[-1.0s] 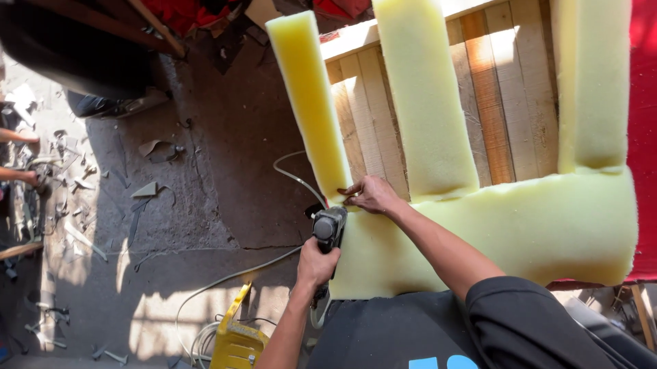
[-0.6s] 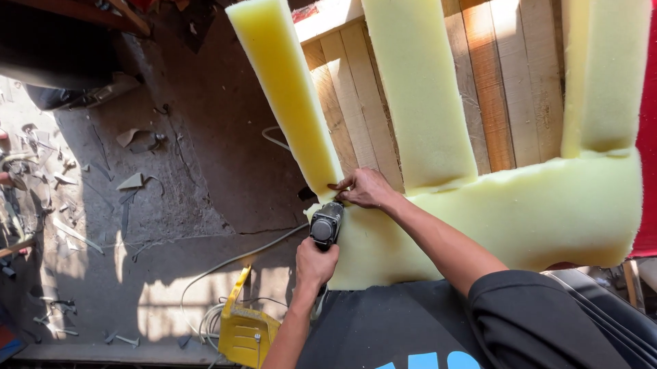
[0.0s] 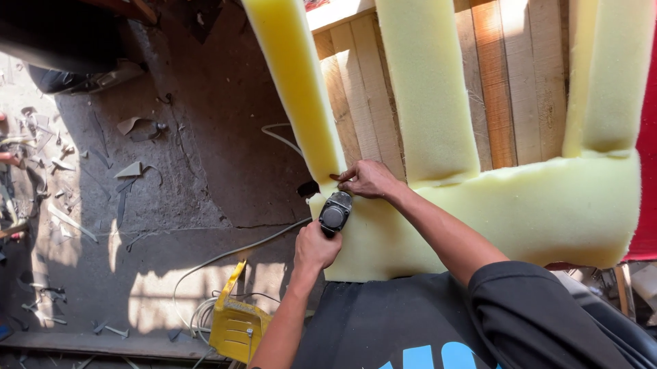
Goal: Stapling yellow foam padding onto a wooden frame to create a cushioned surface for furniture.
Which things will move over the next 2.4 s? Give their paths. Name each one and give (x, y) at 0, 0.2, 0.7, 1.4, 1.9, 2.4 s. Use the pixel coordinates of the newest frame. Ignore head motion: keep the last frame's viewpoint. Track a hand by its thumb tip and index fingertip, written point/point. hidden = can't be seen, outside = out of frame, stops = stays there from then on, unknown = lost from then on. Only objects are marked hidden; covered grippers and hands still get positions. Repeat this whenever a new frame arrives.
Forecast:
black pneumatic staple gun: (334, 215) (325, 221) (315, 231) (379, 253) stops
narrow yellow foam strip: (298, 87) (300, 88) (300, 88) (307, 95) (315, 82) (310, 96)
left hand: (328, 234)/(330, 237) (325, 242)/(326, 245) (322, 254)/(317, 239) (374, 251)/(372, 247) (337, 184)/(338, 185) (335, 195)/(336, 195)
right hand: (341, 184)/(335, 181) (339, 185)/(335, 180) (341, 195)/(332, 178) (344, 196)/(338, 183) (350, 181)/(348, 180) (350, 190)/(348, 190)

